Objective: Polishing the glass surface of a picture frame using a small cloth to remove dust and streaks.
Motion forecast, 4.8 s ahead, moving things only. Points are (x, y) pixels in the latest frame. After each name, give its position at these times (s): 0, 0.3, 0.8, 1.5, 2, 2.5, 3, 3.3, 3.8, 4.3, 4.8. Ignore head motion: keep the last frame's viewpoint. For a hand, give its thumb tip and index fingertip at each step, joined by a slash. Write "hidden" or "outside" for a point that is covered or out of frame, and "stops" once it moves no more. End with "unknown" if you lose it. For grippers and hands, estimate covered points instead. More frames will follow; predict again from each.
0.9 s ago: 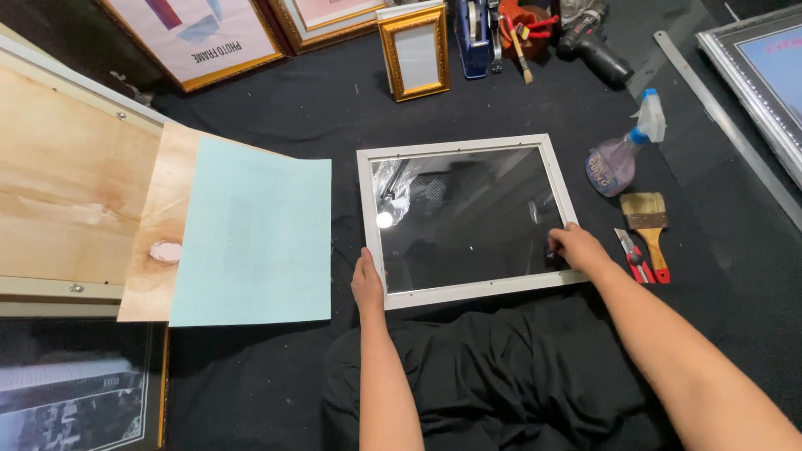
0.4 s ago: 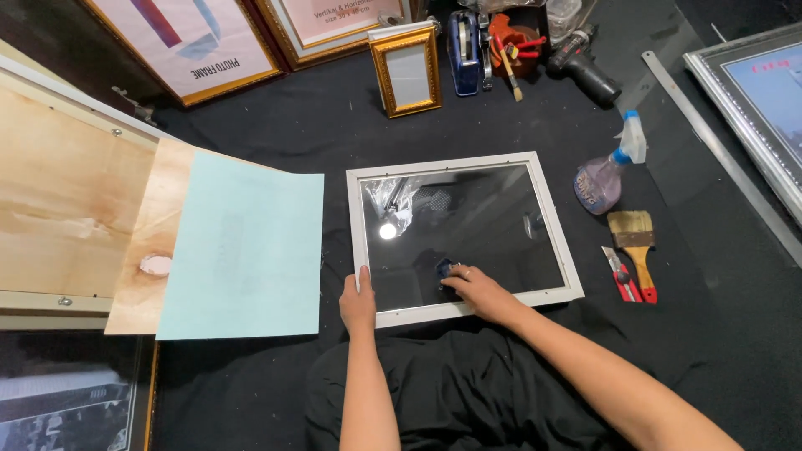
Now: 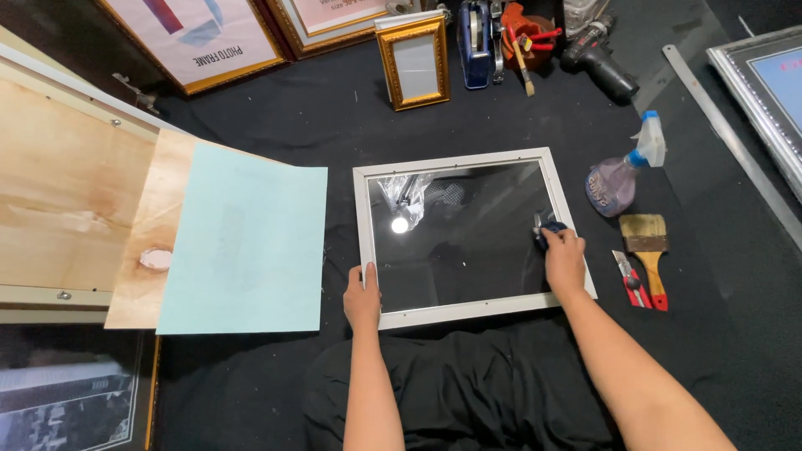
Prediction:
small dark blue cloth: (548, 229) (551, 234) (401, 274) (383, 271) (375, 204) (389, 172) (523, 163) (525, 167) (382, 214) (527, 218) (455, 287)
left hand: (369, 264)/(369, 271) (367, 261)/(371, 275) (358, 252)/(367, 262) (356, 247)/(368, 262) (378, 248)/(374, 266) (378, 253)/(371, 270) (375, 253)/(368, 274) (374, 252)/(368, 272) (375, 254)/(369, 269) (372, 255)/(369, 266) (369, 257)/(367, 266)
right hand: (550, 249)/(541, 232) (550, 244)/(551, 231) (409, 289)/(407, 288) (391, 289)/(389, 290) (381, 214)/(376, 212) (394, 181)/(389, 175) (530, 169)/(519, 160) (525, 176)/(523, 170) (394, 228)/(379, 221) (528, 231)/(524, 217) (467, 296)/(454, 289)

